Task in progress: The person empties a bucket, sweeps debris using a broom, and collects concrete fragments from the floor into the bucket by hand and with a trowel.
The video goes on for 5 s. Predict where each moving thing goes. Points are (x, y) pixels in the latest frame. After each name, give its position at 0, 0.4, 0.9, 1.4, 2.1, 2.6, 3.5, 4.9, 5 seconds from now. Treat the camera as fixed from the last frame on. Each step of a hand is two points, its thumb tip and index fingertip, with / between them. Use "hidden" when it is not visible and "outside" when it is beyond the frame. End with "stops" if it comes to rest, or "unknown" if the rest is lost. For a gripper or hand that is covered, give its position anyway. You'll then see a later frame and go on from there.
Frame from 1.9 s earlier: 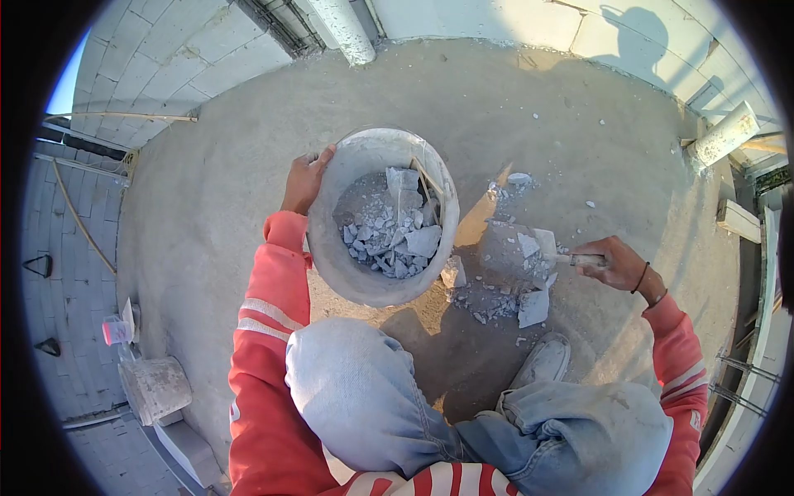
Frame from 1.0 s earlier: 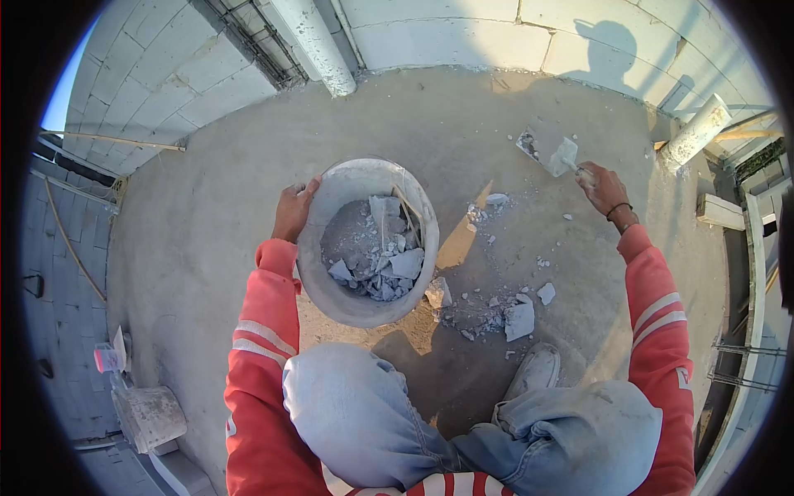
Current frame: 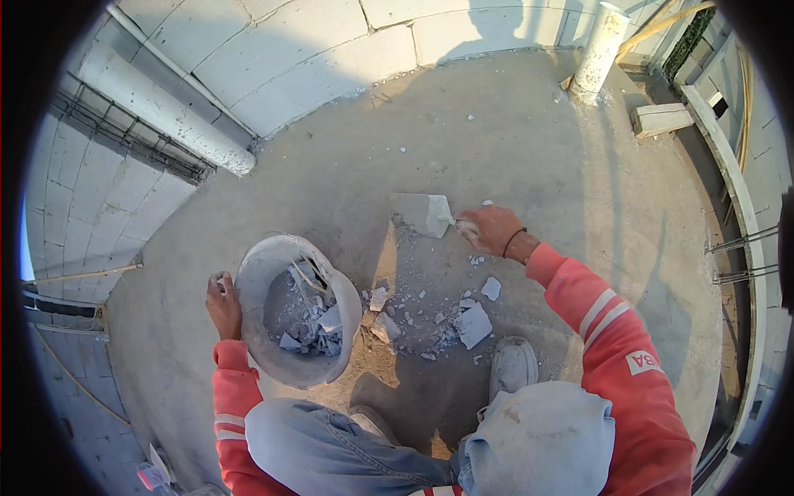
white plastic bucket: (298, 311) (296, 311) (296, 312) (295, 313) (289, 305) (282, 289) (283, 280) stops
metal trowel: (426, 216) (650, 217) (459, 223) (521, 109) (409, 266) (634, 352) (506, 370) (505, 430) (508, 407)
left hand: (226, 274)/(224, 275) (225, 278)/(233, 273) (234, 280)/(231, 281) (238, 282)/(234, 286) (237, 255)/(225, 245) (232, 261)/(226, 251) (230, 253)/(225, 247) (225, 263)/(222, 259) (224, 263)/(220, 260)
right hand: (465, 232)/(463, 217) (650, 234)/(654, 234) (493, 253)/(494, 238) (531, 124)/(538, 120) (464, 269)/(449, 256) (614, 370)/(625, 371) (480, 401)/(501, 396) (499, 460)/(512, 449) (497, 453)/(510, 443)

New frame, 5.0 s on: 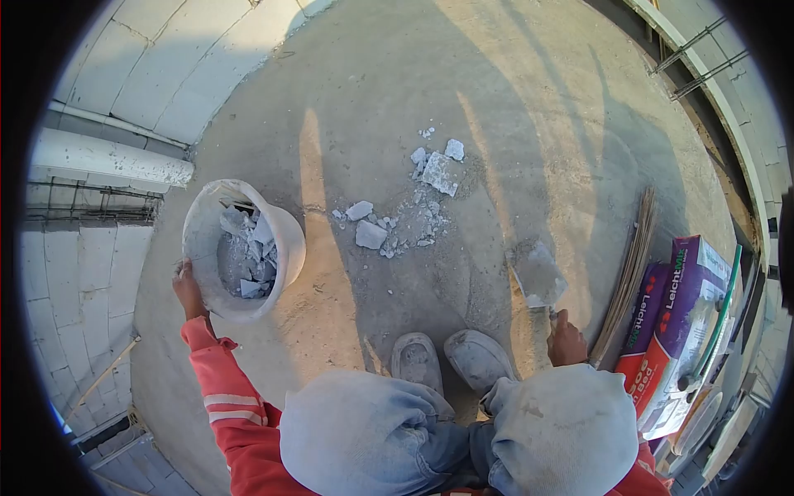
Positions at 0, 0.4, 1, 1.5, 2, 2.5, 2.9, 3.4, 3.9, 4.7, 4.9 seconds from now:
metal trowel: (537, 278) (518, 227) (461, 251) (249, 187) (382, 235) (519, 132) (469, 167) (402, 206) (298, 144) (374, 130) (368, 201)
pile of concrete fragments: (413, 201) (413, 201) (413, 201) (413, 201) (407, 200) (385, 217) (420, 191) (374, 194) (239, 249) stops
left hand: (185, 257)/(183, 260) (186, 261)/(185, 264) (187, 259)/(187, 265) (196, 304)/(198, 305) (187, 288)/(188, 288) (224, 280)/(208, 269) (450, 242)/(399, 200) (393, 214)/(350, 182) (252, 319)/(218, 308) (414, 250)/(369, 218) (373, 251)/(328, 229)
right hand: (554, 336)/(562, 318) (543, 291)/(550, 266) (516, 300)/(517, 268) (287, 182)/(279, 174) (440, 225)/(438, 222) (551, 160)/(558, 161) (486, 202)/(489, 181) (425, 269)/(428, 233) (377, 171)/(368, 140) (421, 135)/(414, 120) (424, 187)/(409, 176)

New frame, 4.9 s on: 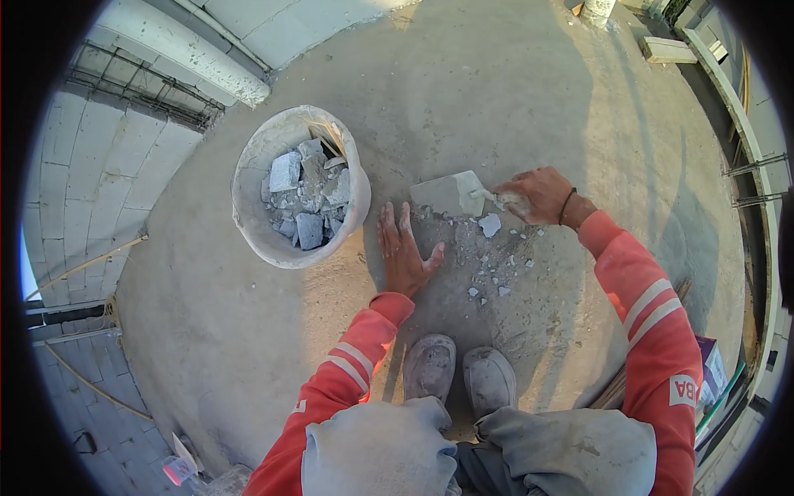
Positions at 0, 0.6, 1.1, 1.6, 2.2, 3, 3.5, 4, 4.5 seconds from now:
metal trowel: (455, 195) (565, 202) (609, 230) (537, 245) (359, 194) (598, 282) (578, 287) (508, 251) (383, 218)
left hand: (440, 244)/(405, 206) (517, 249)/(496, 196) (540, 252)/(531, 200) (532, 225)/(521, 195) (276, 190)/(248, 182) (511, 309)/(507, 245) (508, 302)/(495, 237) (508, 232)/(488, 187) (252, 159)/(225, 151)
right hand: (514, 203)/(503, 186) (591, 256)/(598, 236) (613, 278)/(623, 268) (528, 292)/(538, 272) (438, 236)/(419, 214) (582, 327)/(587, 328) (563, 335)/(570, 335) (494, 309)/(501, 300) (461, 261)/(442, 232)

